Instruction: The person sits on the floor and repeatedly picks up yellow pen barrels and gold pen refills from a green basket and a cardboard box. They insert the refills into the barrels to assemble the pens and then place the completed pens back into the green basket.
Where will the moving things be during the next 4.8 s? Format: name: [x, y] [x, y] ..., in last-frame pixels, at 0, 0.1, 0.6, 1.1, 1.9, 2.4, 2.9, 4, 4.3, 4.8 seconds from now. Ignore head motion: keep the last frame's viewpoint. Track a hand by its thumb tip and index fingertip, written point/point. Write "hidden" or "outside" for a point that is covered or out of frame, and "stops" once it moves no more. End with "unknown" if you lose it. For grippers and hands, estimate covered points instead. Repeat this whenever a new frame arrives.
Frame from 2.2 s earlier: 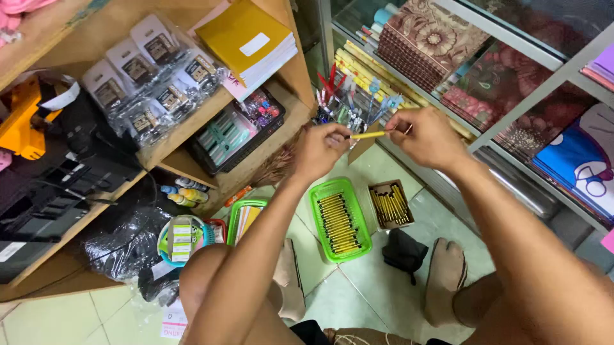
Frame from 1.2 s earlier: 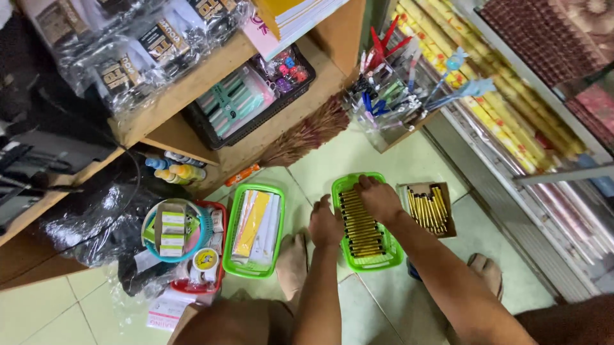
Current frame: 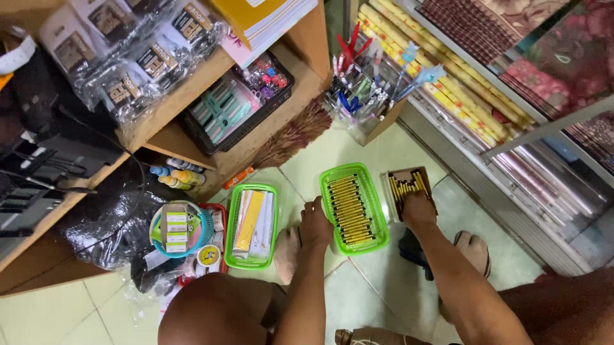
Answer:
yellow pen: hidden hidden [398, 126] [445, 159] [447, 166] [428, 163] [435, 157] [440, 164] stops
gold pen cap: hidden hidden hidden hidden hidden [529, 117] [471, 147] [469, 145] [469, 149] [501, 154]
left hand: [325, 222]/[320, 197] [326, 225]/[322, 200] [361, 138]/[361, 113] [433, 175]/[431, 159] [448, 183]/[450, 159] [451, 178]/[443, 145] [435, 168]/[441, 144] [439, 175]/[451, 149] [439, 175]/[450, 150] [441, 178]/[457, 151]
right hand: [408, 208]/[410, 200] [408, 210]/[409, 206] [419, 135]/[415, 134] [465, 169]/[464, 162] [460, 150]/[462, 186] [550, 110]/[527, 140] [481, 155]/[472, 145] [483, 153]/[473, 145] [485, 156]/[476, 146] [526, 153]/[496, 150]

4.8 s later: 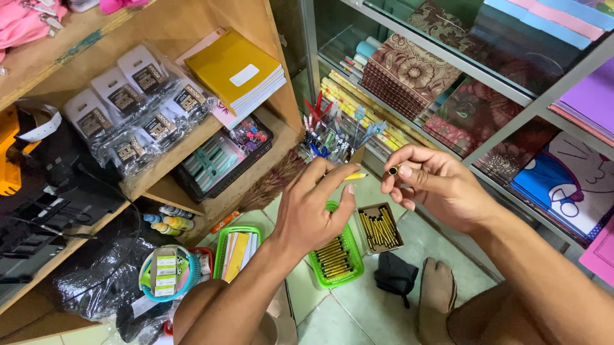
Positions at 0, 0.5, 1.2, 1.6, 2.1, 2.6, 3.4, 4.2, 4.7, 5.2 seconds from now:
yellow pen: [350, 177] [354, 179] [359, 179] [360, 176] [363, 176] [361, 178] [368, 166] [373, 169] [373, 171] [368, 162]
gold pen cap: [393, 171] [386, 170] [384, 174] [388, 171] [388, 170] [384, 174] [396, 160] [401, 164] [392, 153] [372, 150]
left hand: [350, 186]/[355, 168] [350, 186]/[358, 169] [354, 190]/[362, 169] [353, 186]/[362, 160] [355, 185]/[359, 159] [356, 187]/[360, 165] [349, 180]/[348, 164] [352, 174]/[355, 167] [359, 192]/[360, 180] [357, 189]/[362, 180]
right hand: [405, 168]/[392, 168] [396, 173]/[390, 166] [390, 180]/[384, 170] [390, 179]/[386, 168] [390, 179]/[384, 168] [387, 180]/[378, 172] [398, 167]/[391, 156] [384, 175]/[379, 167] [388, 164]/[383, 152] [365, 176]/[363, 173]

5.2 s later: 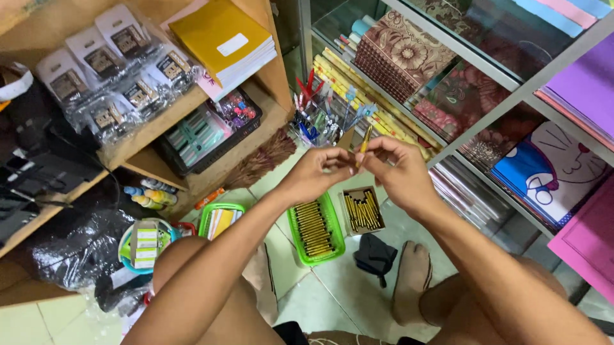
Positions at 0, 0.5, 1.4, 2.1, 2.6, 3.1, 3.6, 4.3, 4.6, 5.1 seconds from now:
yellow pen: [364, 146] [381, 154] [345, 191] hidden hidden hidden hidden hidden hidden hidden
gold pen cap: [368, 132] [386, 140] hidden hidden hidden hidden hidden hidden hidden hidden
left hand: [352, 172]/[357, 164] [300, 193]/[302, 188] [327, 216]/[319, 199] [329, 218]/[320, 200] [336, 224]/[325, 213] [327, 215]/[317, 199] [327, 217]/[318, 202] [303, 225]/[296, 209] [298, 222]/[292, 212] [305, 218]/[304, 210]
right hand: [360, 159]/[359, 156] [378, 165]/[387, 134] [340, 192]/[341, 191] [325, 191]/[323, 187] [330, 202]/[325, 194] [335, 204]/[330, 190] [335, 210]/[328, 191] [344, 232]/[341, 218] [354, 227]/[353, 217] [367, 211]/[373, 199]

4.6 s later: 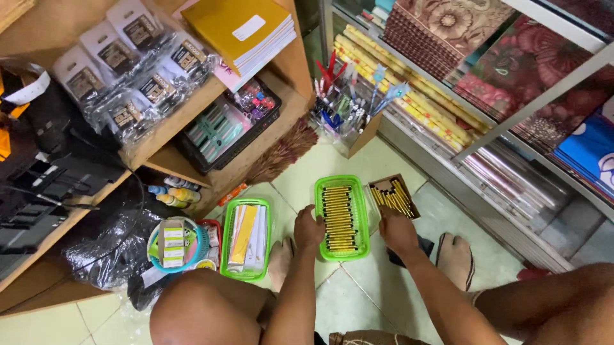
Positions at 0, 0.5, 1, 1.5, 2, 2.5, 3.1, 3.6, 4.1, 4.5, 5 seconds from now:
yellow pen: hidden hidden hidden hidden hidden hidden hidden [362, 146] [377, 178] [396, 183] [364, 164]
gold pen cap: hidden hidden hidden hidden hidden hidden hidden [367, 129] [395, 174] [413, 161] [438, 145]
green basket of yellow pens: [342, 218] [348, 231] stops
small cardboard box of pens: [393, 198] [396, 196] [394, 198] [394, 201] [396, 200] [402, 215] stops
left hand: [319, 217]/[312, 206] [327, 213]/[326, 204] [331, 212]/[330, 204] [340, 212]/[338, 205] [345, 223]/[344, 219] [348, 226]/[347, 222] [342, 161]/[337, 148] [373, 157]/[383, 147] [381, 185]/[378, 174] [400, 192]/[395, 171] [367, 174]/[379, 177]
right hand: [381, 222]/[380, 211] [394, 204]/[401, 191] [403, 207]/[405, 205] [409, 219]/[409, 219] [402, 215]/[403, 212] [392, 210]/[392, 210] [437, 130]/[434, 117] [392, 184]/[386, 178] [398, 171]/[401, 198] [407, 171]/[414, 199] [457, 148]/[446, 159]

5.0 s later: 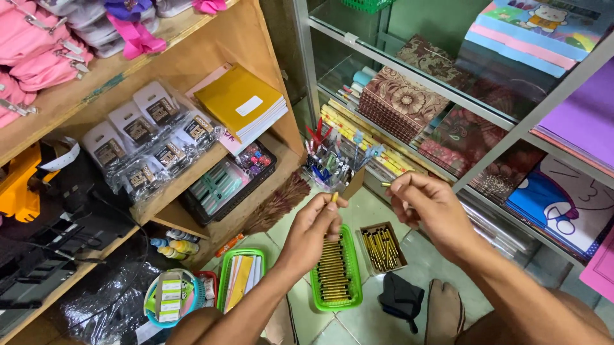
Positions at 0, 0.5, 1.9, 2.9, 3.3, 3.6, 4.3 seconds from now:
yellow pen: [334, 200] [341, 213] [346, 194] [346, 197] [340, 197] [338, 196] [348, 200]
gold pen cap: [387, 185] [369, 197] [357, 217] [375, 197] [386, 191] [386, 192] [377, 201]
left hand: [335, 208]/[346, 211] [340, 205]/[343, 201] [343, 209]/[354, 203] [336, 210]/[340, 198] [327, 206]/[328, 194] [325, 204]/[326, 194] [330, 207]/[333, 198]
right hand: [400, 188]/[393, 196] [382, 199]/[376, 209] [371, 216]/[360, 224] [381, 204]/[372, 207] [394, 199]/[387, 198] [392, 200]/[386, 195] [381, 209]/[377, 200]

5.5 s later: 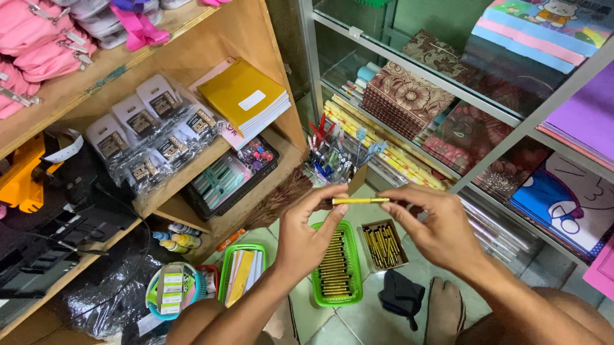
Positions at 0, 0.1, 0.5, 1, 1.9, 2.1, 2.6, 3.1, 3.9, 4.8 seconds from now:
yellow pen: [358, 200] [360, 196] [348, 189] [340, 213] [327, 239] [329, 237] hidden hidden hidden hidden
gold pen cap: [381, 199] [384, 195] [367, 188] [352, 213] hidden hidden hidden hidden hidden hidden
left hand: [344, 207]/[346, 191] [341, 205]/[343, 190] [336, 195]/[337, 185] [319, 221]/[317, 211] [327, 241]/[327, 239] [325, 238]/[323, 238] [316, 246]/[309, 232] [315, 247]/[310, 230] [319, 243]/[312, 229] [351, 198]/[347, 182]
right hand: [385, 211]/[380, 197] [388, 204]/[384, 189] [389, 187]/[384, 173] [352, 217]/[351, 214] [334, 244]/[328, 237] [338, 244]/[338, 233] [341, 233]/[338, 226] [342, 233]/[338, 227] [371, 222]/[374, 223] [380, 212]/[378, 214]

